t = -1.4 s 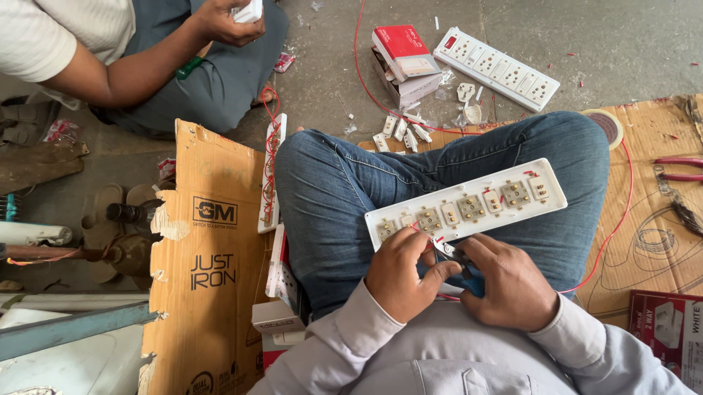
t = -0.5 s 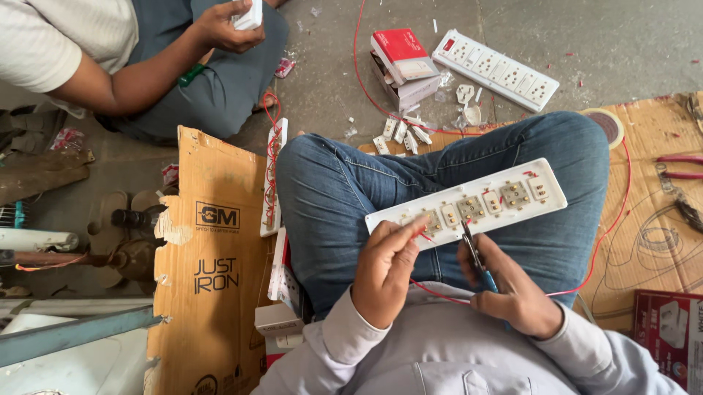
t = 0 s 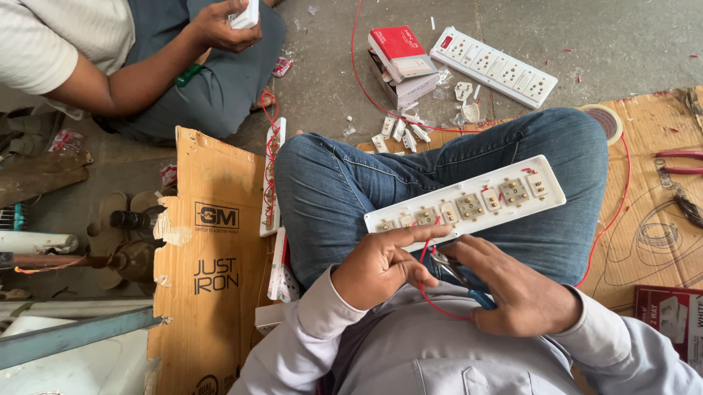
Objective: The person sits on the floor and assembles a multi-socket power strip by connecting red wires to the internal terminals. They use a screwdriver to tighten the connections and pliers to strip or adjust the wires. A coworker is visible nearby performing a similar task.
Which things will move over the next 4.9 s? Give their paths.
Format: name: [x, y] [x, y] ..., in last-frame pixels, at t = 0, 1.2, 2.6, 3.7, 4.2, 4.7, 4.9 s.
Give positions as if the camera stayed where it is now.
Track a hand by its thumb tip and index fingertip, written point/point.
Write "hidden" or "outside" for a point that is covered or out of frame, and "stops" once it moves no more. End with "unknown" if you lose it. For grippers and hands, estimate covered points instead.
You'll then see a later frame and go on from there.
blue-handled wire stripper: [461, 279] [478, 294] [517, 244] [462, 269] [461, 269] [460, 270] [466, 273]
short red wire piece: hidden [431, 273] [429, 253] [437, 243] hidden hidden hidden
left hand: [424, 268]/[446, 232] [418, 260]/[442, 256] [425, 250]/[428, 248] [428, 236]/[435, 227] [452, 257]/[414, 266] [408, 235]/[419, 225] [407, 237]/[414, 229]
right hand: [481, 318]/[448, 250] [512, 338]/[475, 309] [507, 268]/[483, 245] [466, 299]/[454, 250] [470, 298]/[459, 264] [466, 309]/[444, 276] [470, 312]/[448, 266]

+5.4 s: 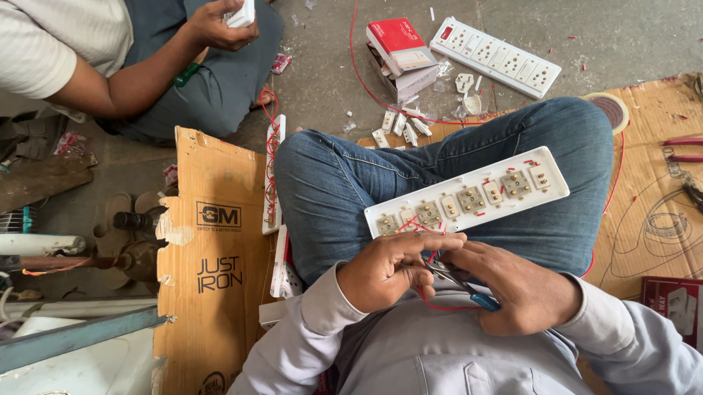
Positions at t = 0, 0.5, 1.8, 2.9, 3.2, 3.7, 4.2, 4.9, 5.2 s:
blue-handled wire stripper: [464, 285] [474, 288] [470, 268] [521, 268] [539, 256] stops
short red wire piece: hidden hidden [441, 249] [415, 268] [458, 264] [462, 270] [455, 258] [447, 267] [450, 266]
left hand: [425, 277]/[458, 244] [423, 271]/[457, 251] [437, 256]/[440, 253] [412, 250]/[413, 247] [451, 269]/[451, 266] [456, 268]/[453, 266] [447, 265]/[443, 259] [438, 274]/[436, 272] [430, 271]/[430, 270]
right hand: [489, 319]/[447, 262] [501, 321]/[466, 294] [476, 294]/[462, 247] [501, 277]/[501, 236] [460, 276]/[453, 276] [460, 278]/[460, 279] [456, 261]/[463, 260] [466, 265]/[468, 264] [461, 278]/[456, 270]

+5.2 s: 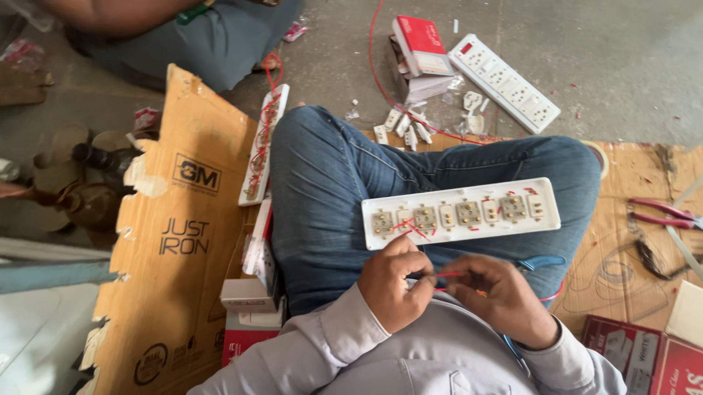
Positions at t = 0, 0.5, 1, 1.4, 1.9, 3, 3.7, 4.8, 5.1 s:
yellow tester screwdriver: [488, 292] [488, 292] [488, 292] [488, 292] [488, 292] [488, 292] [507, 298] [514, 228] [507, 220]
short red wire piece: [446, 275] [478, 254] [510, 215] [503, 218] [504, 222] [500, 221] stops
left hand: [428, 278]/[428, 277] [465, 253]/[464, 247] [476, 223]/[480, 208] [486, 220]/[483, 216] [488, 226]/[489, 216] [485, 223]/[491, 216] [485, 228]/[492, 206] [481, 223]/[486, 223] [480, 224]/[487, 224]
right hand: [452, 289]/[447, 280] [491, 258]/[489, 253] [527, 226]/[532, 217] [512, 230]/[514, 222] [512, 232]/[513, 222] [503, 229]/[513, 215] [514, 310]/[515, 294] [528, 245]/[534, 236] [520, 242]/[514, 220]

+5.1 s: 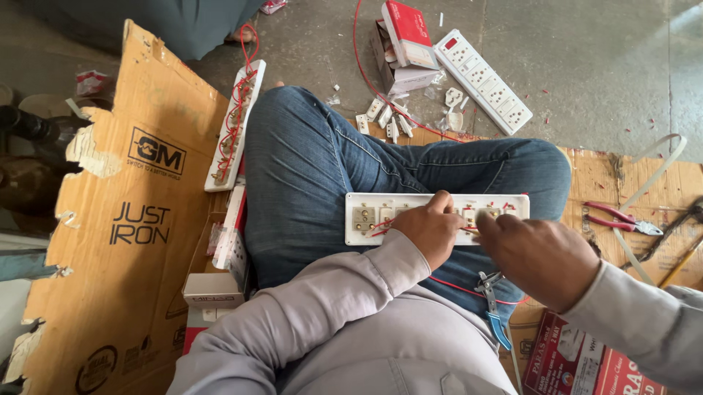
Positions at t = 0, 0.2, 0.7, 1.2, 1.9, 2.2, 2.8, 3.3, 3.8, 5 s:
yellow tester screwdriver: [479, 228] [482, 232] [507, 224] [537, 227] [526, 237] [492, 288] [479, 283] [482, 277] [503, 284] [480, 275]
short red wire piece: hidden hidden hidden hidden hidden [443, 277] [453, 285] [457, 280] [468, 278] [456, 281]
left hand: [453, 230]/[459, 231] [455, 231]/[463, 232] [432, 213]/[434, 200] [384, 240]/[382, 227] [392, 236]/[392, 232] [436, 281]/[432, 271] [453, 289]/[450, 283] [462, 290]/[460, 276] [463, 293]/[458, 286] [454, 290]/[449, 287]
right hand: [491, 252]/[486, 229] [494, 252]/[489, 242] [512, 231]/[509, 217] [520, 235]/[532, 226] [516, 245]/[529, 233] [475, 284]/[457, 280] [451, 299]/[447, 300] [446, 293]/[452, 294] [466, 284]/[463, 272] [459, 283]/[455, 288]

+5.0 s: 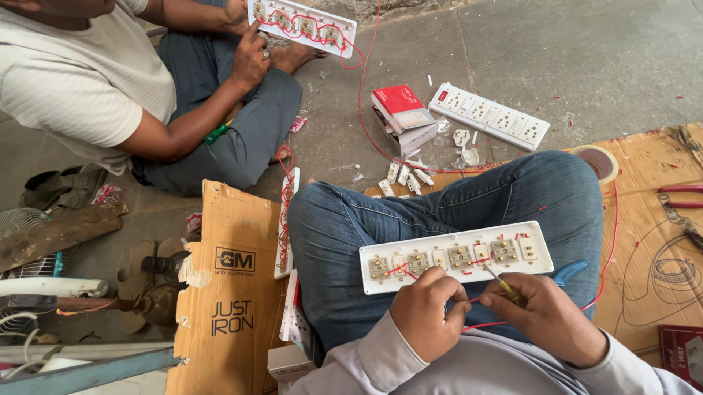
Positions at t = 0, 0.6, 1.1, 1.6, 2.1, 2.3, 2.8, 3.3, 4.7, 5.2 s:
yellow tester screwdriver: [507, 289] [507, 287] [507, 289] [553, 255] [535, 263] [532, 263] [533, 266] [551, 268] [507, 263] [512, 259]
short red wire piece: [475, 300] [474, 298] [469, 277] [529, 252] [518, 260] [516, 259] [516, 259] hidden [487, 264] [489, 267]
left hand: [464, 307]/[458, 305] [463, 305]/[456, 303] [472, 278]/[465, 274] [458, 239]/[458, 231] [494, 275]/[497, 257] [500, 272]/[504, 259] [504, 264]/[498, 255] [508, 269]/[501, 257] [478, 275]/[475, 275] [478, 275]/[474, 277]
right hand: [485, 301]/[488, 307] [485, 298]/[488, 297] [509, 296]/[501, 277] [543, 259]/[545, 253] [536, 270]/[531, 256] [535, 271]/[531, 259] [533, 272]/[531, 264] [540, 271]/[542, 266] [502, 271]/[506, 260] [508, 270]/[505, 252]

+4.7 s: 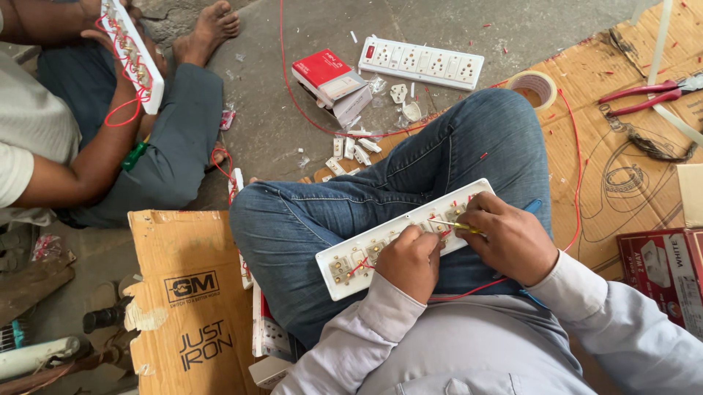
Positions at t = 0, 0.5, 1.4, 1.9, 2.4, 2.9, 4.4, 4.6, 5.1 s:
yellow tester screwdriver: [465, 227] [469, 221] [467, 222] [468, 224] [466, 227] [511, 217] hidden hidden hidden
left hand: [438, 246]/[435, 247] [438, 246]/[435, 250] [438, 245]/[437, 248] [444, 240]/[437, 241] [447, 240]/[440, 238] [451, 240]/[444, 234] [455, 233]/[456, 234] stops
right hand: [462, 236]/[464, 224] [468, 233]/[462, 215] [464, 235]/[466, 222] [466, 235]/[464, 222] [466, 235]/[460, 222] [511, 231]/[496, 193] [487, 239]/[477, 224] [480, 241]/[474, 232] [480, 239]/[484, 238]

